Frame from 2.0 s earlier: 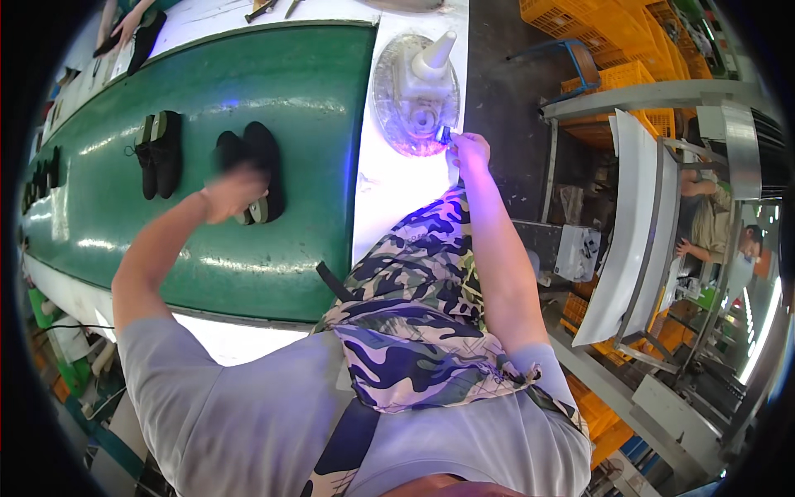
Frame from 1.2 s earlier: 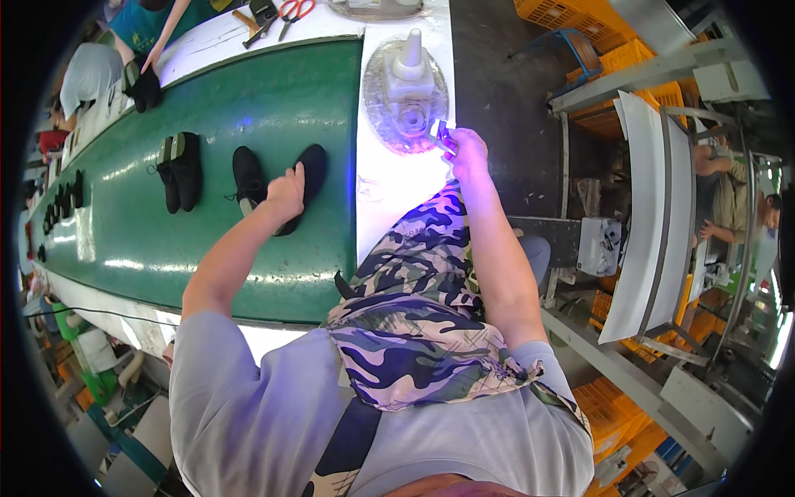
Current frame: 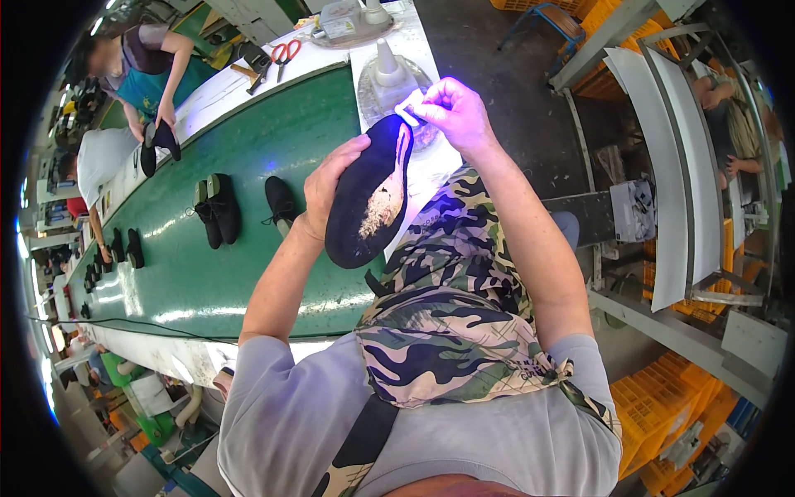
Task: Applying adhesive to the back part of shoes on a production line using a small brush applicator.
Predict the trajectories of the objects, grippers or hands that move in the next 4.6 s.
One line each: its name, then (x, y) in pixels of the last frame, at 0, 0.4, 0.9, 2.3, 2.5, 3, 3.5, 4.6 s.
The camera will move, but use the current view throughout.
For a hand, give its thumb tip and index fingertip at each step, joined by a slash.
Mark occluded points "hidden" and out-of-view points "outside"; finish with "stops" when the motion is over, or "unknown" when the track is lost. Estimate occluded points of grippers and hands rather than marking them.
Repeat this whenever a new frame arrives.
small brush applicator: (411, 111) (405, 117) (404, 141) (395, 138) (394, 149) (399, 184) (403, 213) (422, 192)
black shoe on green last: (370, 191) (372, 191) (382, 179) (370, 200) (369, 205) (375, 206) (375, 211) (370, 204)
right hand: (417, 108)/(427, 103) (413, 116)/(419, 108) (411, 138)/(419, 130) (405, 138)/(411, 128) (403, 149)/(412, 140) (409, 186)/(415, 174) (417, 209)/(420, 198) (428, 189)/(435, 179)

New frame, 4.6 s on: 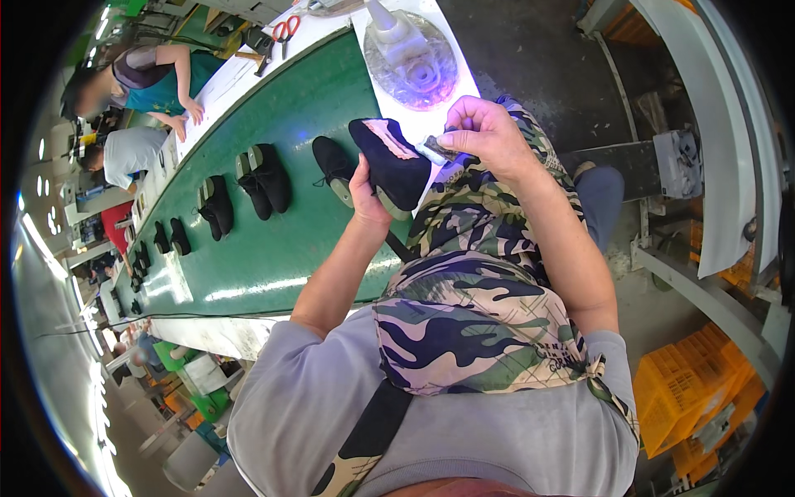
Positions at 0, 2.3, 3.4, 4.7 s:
small brush applicator: (435, 149) (597, 133) (433, 74) (367, 66)
black shoe on green last: (334, 166) (334, 166) (385, 172) (384, 154)
right hand: (440, 145)/(448, 134) (596, 132)/(599, 134) (440, 73)/(441, 70) (374, 60)/(380, 53)

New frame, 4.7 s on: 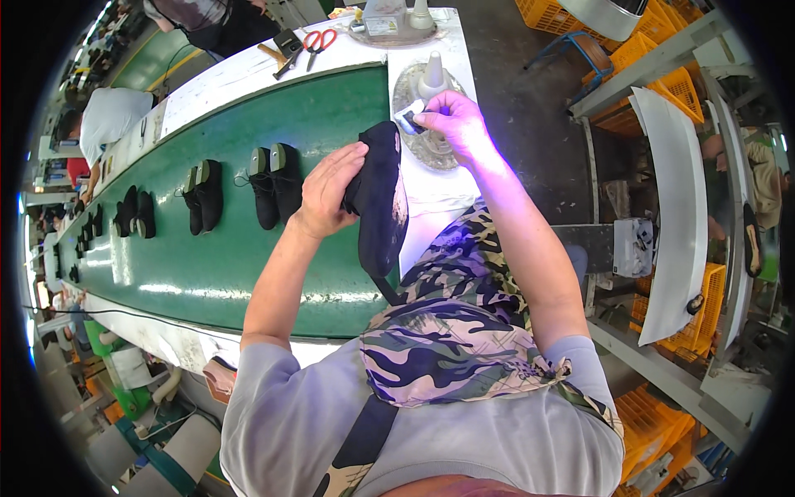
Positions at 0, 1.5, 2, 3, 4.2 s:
small brush applicator: (410, 119) (485, 144) (480, 131) (457, 139) (443, 205)
black shoe on green last: (379, 199) (448, 179) (430, 176) (413, 201) (400, 197)
left hand: (365, 190)/(362, 158) (413, 172)/(434, 142) (399, 201)/(414, 160) (399, 197)/(413, 176) (384, 172)/(401, 177)
right hand: (420, 116)/(426, 111) (496, 144)/(504, 138) (495, 129)/(503, 123) (468, 140)/(476, 135) (457, 208)/(464, 196)

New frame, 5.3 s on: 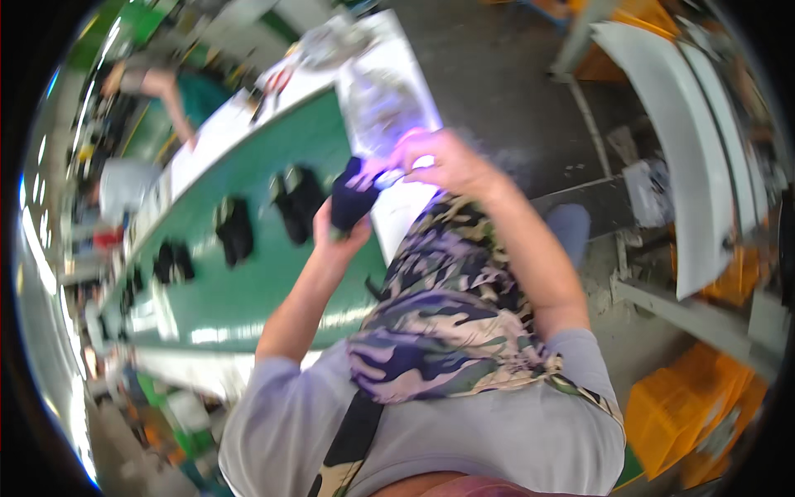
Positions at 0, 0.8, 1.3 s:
small brush applicator: (391, 178) (528, 163) (525, 160)
black shoe on green last: (352, 196) (696, 8) hidden
right hand: (406, 182)/(409, 171) (529, 166)/(534, 169) (528, 164)/(534, 167)

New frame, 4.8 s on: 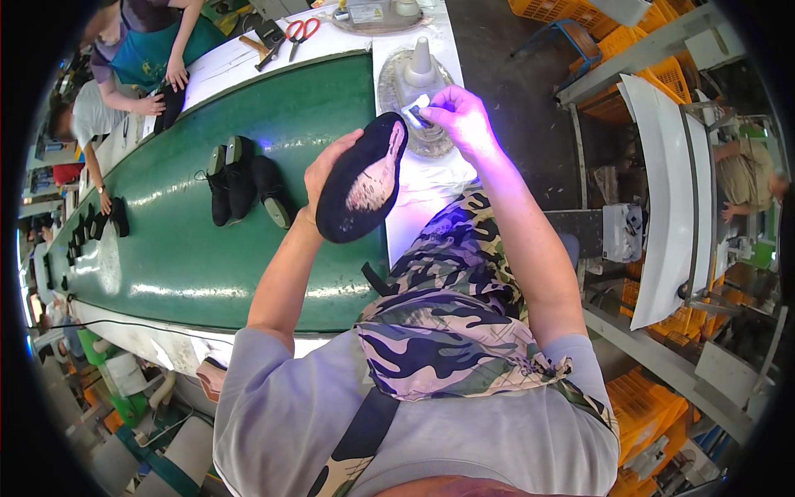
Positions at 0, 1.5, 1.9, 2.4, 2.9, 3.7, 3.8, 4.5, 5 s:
small brush applicator: (419, 112) (403, 124) (401, 113) (397, 145) (401, 189) (431, 190) (436, 187) (515, 174) (547, 200)
black shoe on green last: (363, 178) (383, 169) (378, 192) (373, 191) (367, 185) (368, 187) (367, 187) (424, 146) (675, 166)
left hand: (363, 169)/(353, 143) (374, 197)/(372, 155) (369, 227)/(385, 187) (363, 195)/(384, 178) (352, 177)/(367, 171) (348, 176)/(369, 167) (350, 175)/(368, 165) (411, 148)/(417, 121) (670, 168)/(669, 136)
right hand: (423, 111)/(431, 107) (409, 123)/(419, 118) (410, 113)/(420, 109) (406, 146)/(418, 140) (412, 188)/(420, 177) (444, 195)/(453, 185) (442, 188)/(451, 181) (521, 174)/(523, 174) (551, 203)/(550, 204)

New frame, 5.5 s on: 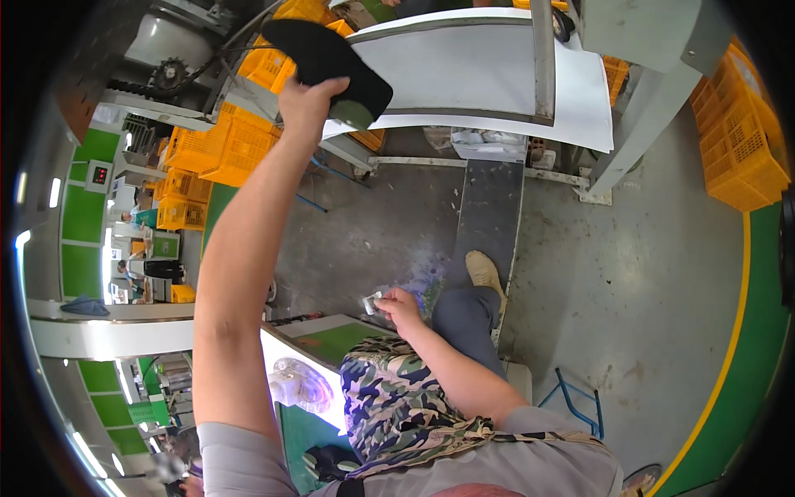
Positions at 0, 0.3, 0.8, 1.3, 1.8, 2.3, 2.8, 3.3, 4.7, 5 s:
small brush applicator: (373, 303) (370, 305) (381, 290) (391, 289) (363, 306) (324, 346) (269, 403) (273, 416) (271, 424) (278, 430)
black shoe on green last: (332, 71) (400, 63) (423, 65) stops
black shoe on green last: (342, 462) (343, 457) (346, 447) (349, 438) (360, 427) (337, 441) (312, 447) (316, 454) (336, 442) (330, 445)
left hand: (342, 81)/(322, 75) (393, 57)/(361, 48) (328, 317)/(312, 293) (352, 457)/(338, 441) (352, 430)/(355, 437) (334, 459)/(329, 443) (295, 454)/(274, 451) (297, 462)/(275, 457) (330, 468)/(323, 443) (312, 467)/(319, 442)
right hand: (376, 300)/(381, 300) (374, 303)/(379, 302) (387, 287)/(390, 289) (392, 284)/(392, 283) (362, 302)/(367, 298) (322, 343)/(324, 342) (266, 401)/(265, 395) (271, 414)/(268, 408) (270, 421)/(267, 416) (279, 427)/(275, 422)

